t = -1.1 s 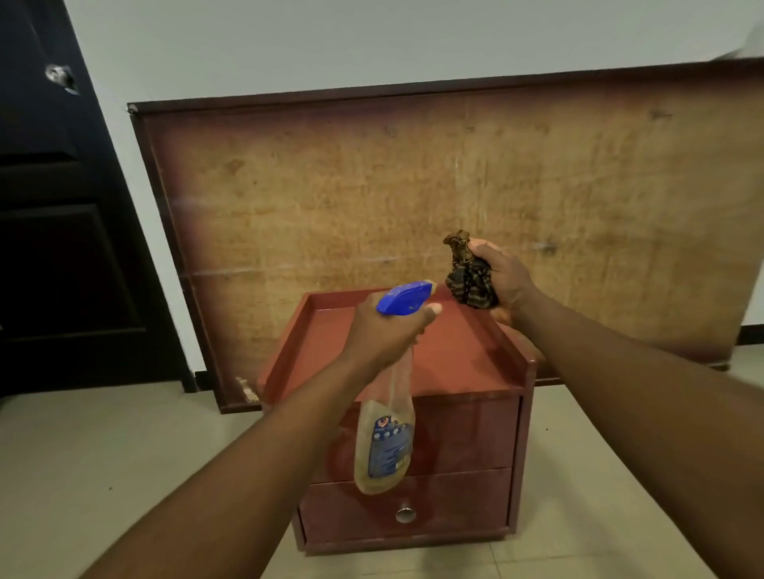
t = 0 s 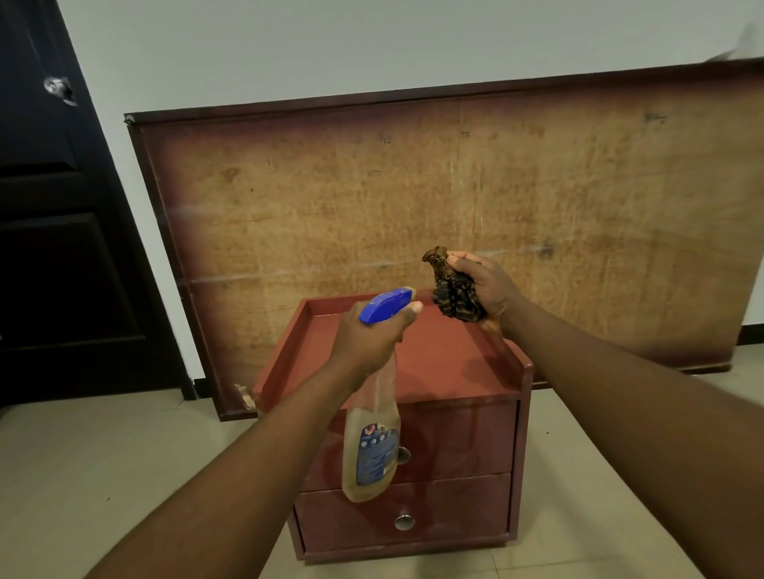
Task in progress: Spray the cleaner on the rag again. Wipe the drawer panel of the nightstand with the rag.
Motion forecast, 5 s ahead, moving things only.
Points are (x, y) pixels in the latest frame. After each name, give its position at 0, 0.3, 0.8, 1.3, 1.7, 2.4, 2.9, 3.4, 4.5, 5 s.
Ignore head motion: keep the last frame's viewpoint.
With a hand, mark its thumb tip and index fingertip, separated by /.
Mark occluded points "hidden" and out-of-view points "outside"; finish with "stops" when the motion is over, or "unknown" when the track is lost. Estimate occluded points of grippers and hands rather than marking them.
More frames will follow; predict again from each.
clear spray bottle with blue nozzle: (375, 406) (372, 407) (294, 420) outside outside outside stops
brown and black patterned rag: (454, 288) (444, 293) (360, 305) (107, 369) (134, 390) (159, 398) (350, 305) (423, 414) (407, 463) (405, 520)
left hand: (418, 301)/(419, 297) (410, 306)/(405, 291) (312, 333)/(299, 335) (0, 417)/outside outside outside (244, 317)/(198, 293) (296, 364)/(268, 366) (307, 368)/(275, 356) (307, 369)/(273, 358)
right hand: (448, 262)/(438, 261) (436, 269)/(428, 269) (354, 282)/(352, 281) (74, 386)/(84, 363) (111, 398)/(119, 375) (132, 405)/(139, 381) (343, 301)/(350, 284) (417, 393)/(417, 382) (381, 464)/(392, 464) (407, 499)/(403, 496)

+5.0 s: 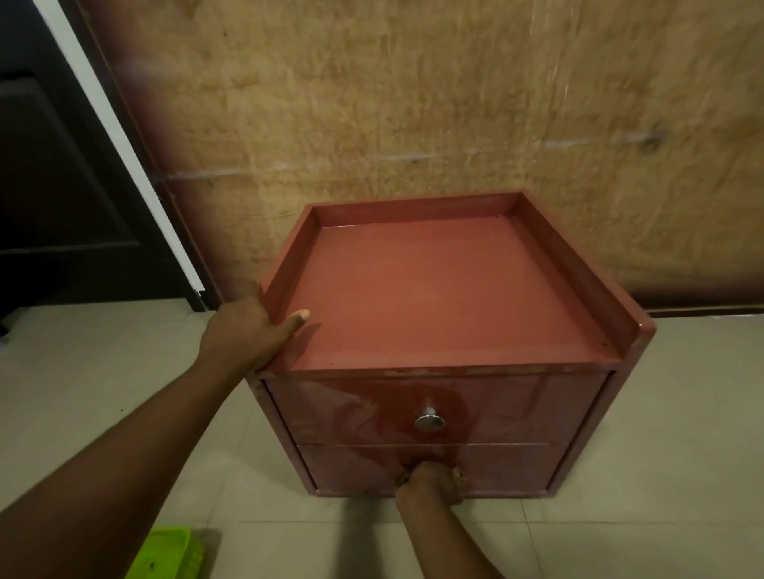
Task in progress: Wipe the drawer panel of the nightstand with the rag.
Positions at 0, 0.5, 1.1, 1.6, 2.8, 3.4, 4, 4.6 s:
brown and black patterned rag: (430, 476) (455, 477) (420, 477) (484, 451) (492, 47) outside outside outside
left hand: (308, 307)/(263, 287) (308, 307)/(262, 283) (307, 306)/(262, 282) (309, 308)/(244, 264) (282, 126)/outside outside outside outside
right hand: (432, 454)/(428, 449) (438, 466)/(427, 459) (424, 470)/(418, 471) (469, 408)/(471, 403) (489, 61)/(503, 43) outside outside outside

